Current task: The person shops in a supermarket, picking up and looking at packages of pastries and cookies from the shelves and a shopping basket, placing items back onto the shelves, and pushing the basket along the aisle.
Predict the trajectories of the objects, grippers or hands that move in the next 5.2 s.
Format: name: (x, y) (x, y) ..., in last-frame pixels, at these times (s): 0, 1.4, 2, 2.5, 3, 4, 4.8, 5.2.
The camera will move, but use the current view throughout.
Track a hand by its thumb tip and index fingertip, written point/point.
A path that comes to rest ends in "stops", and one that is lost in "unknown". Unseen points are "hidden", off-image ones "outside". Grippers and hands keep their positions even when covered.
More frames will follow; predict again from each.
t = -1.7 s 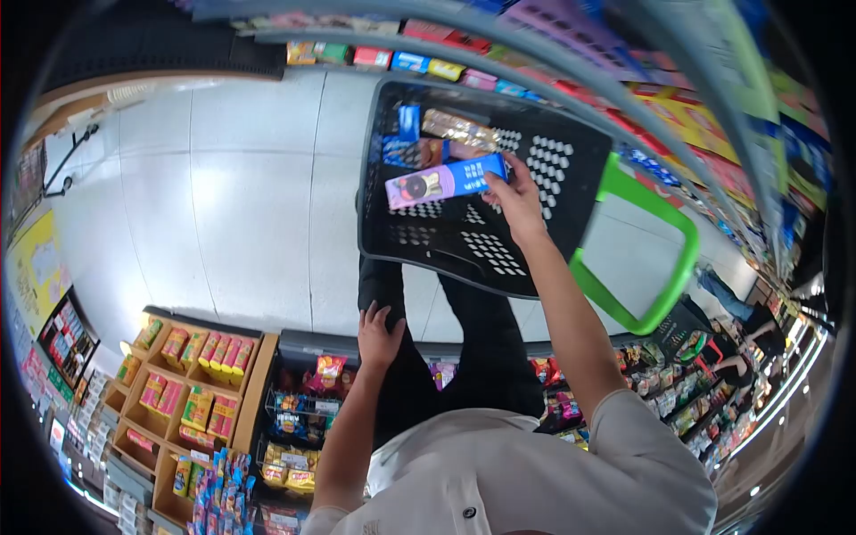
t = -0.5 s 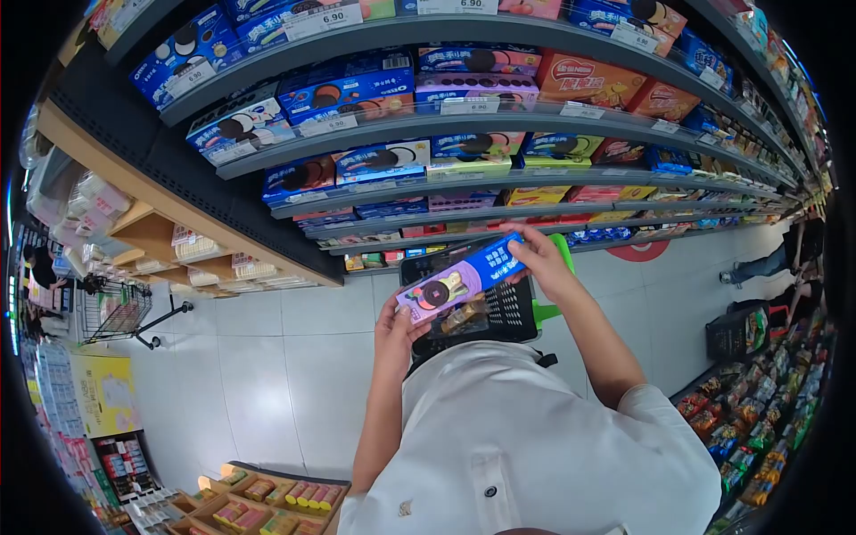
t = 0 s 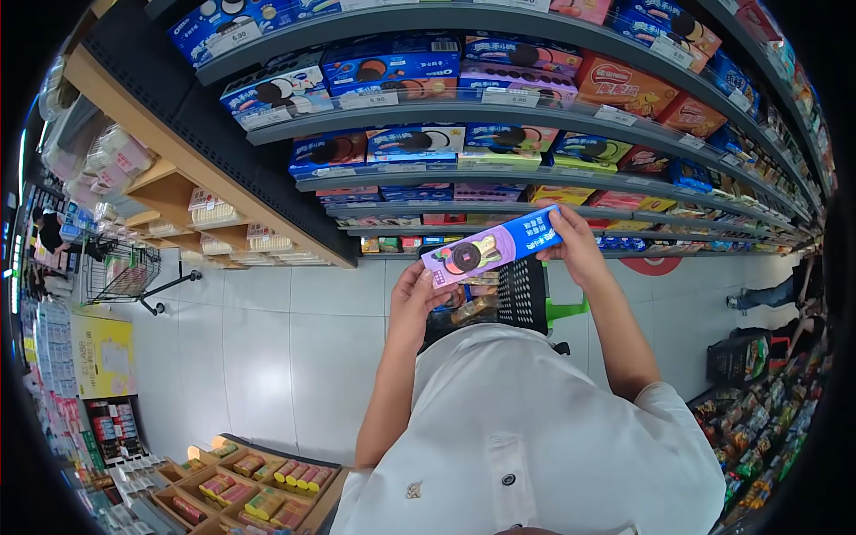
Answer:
blue, pink and purple Oreo cookie box: (491, 249) (487, 256) (482, 244) (484, 243) (484, 241) (478, 255) stops
left hand: (424, 269)/(433, 261) (428, 276)/(418, 250) (436, 280)/(410, 241) (441, 281)/(413, 236) (441, 280)/(413, 236) (436, 284)/(411, 250) stops
right hand: (552, 210)/(537, 206) (543, 223)/(525, 224) (544, 238)/(538, 198) (543, 238)/(535, 194) (544, 238)/(534, 193) (530, 239)/(523, 209) (520, 231)/(510, 213) (519, 232)/(509, 218)

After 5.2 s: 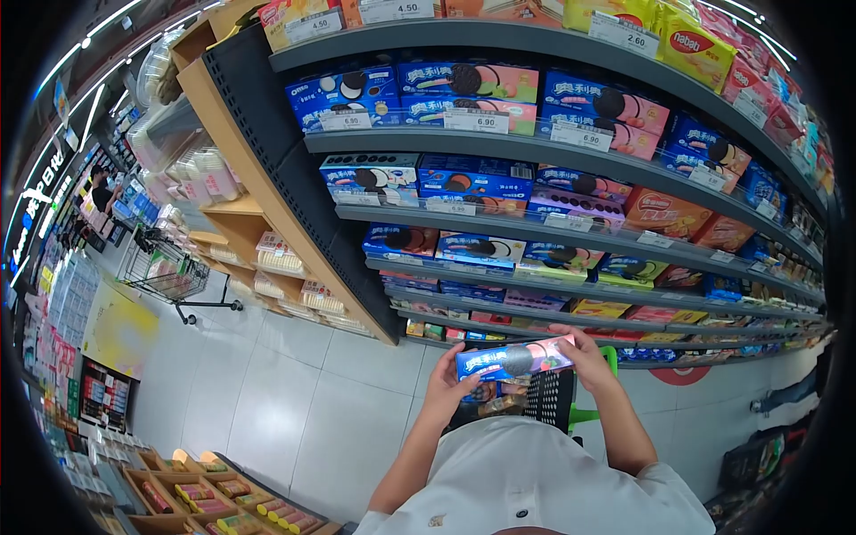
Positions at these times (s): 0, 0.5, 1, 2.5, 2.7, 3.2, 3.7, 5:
right hand: (558, 342)/(552, 329) (557, 340)/(550, 327) (559, 339)/(552, 328) (569, 329)/(561, 312) (571, 330)/(561, 314) (565, 334)/(560, 316) (563, 332)/(557, 313) (563, 326)/(557, 313)

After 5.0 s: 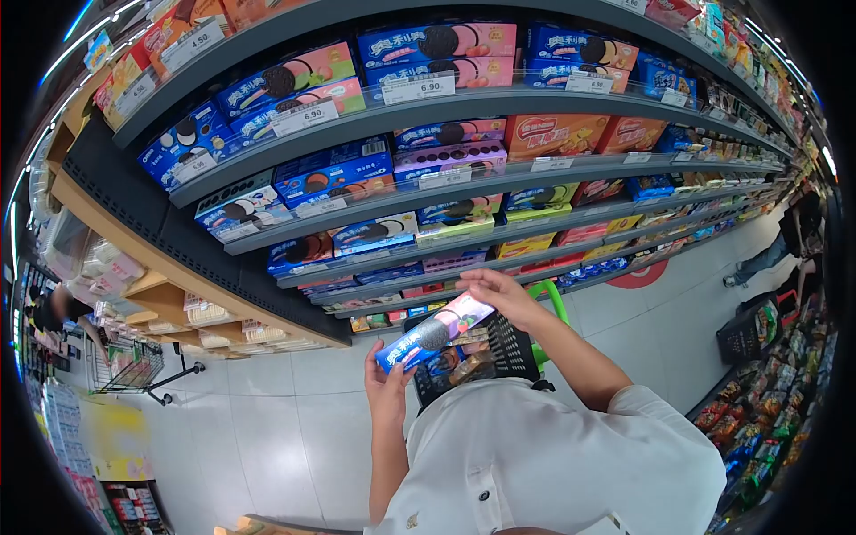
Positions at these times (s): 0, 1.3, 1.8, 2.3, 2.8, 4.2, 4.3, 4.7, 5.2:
blue, pink and purple Oreo cookie box: (433, 333) (424, 346) (418, 348) (399, 333) (380, 321) (395, 311) (393, 311) (397, 322) (414, 333)
left hand: (400, 363)/(381, 342) (394, 377)/(376, 360) (387, 381)/(368, 363) (366, 373)/(344, 350) (347, 366)/(311, 333) (350, 356)/(327, 314) (350, 353)/(329, 316) (357, 355)/(332, 326) (376, 362)/(351, 336)
right hand: (471, 288)/(462, 275) (440, 50)/(446, 14) (455, 47)/(451, 19) (459, 52)/(471, 32) (444, 122)/(438, 75) (442, 261)/(429, 253) (442, 257)/(426, 253) (440, 286)/(426, 266) (455, 298)/(443, 276)

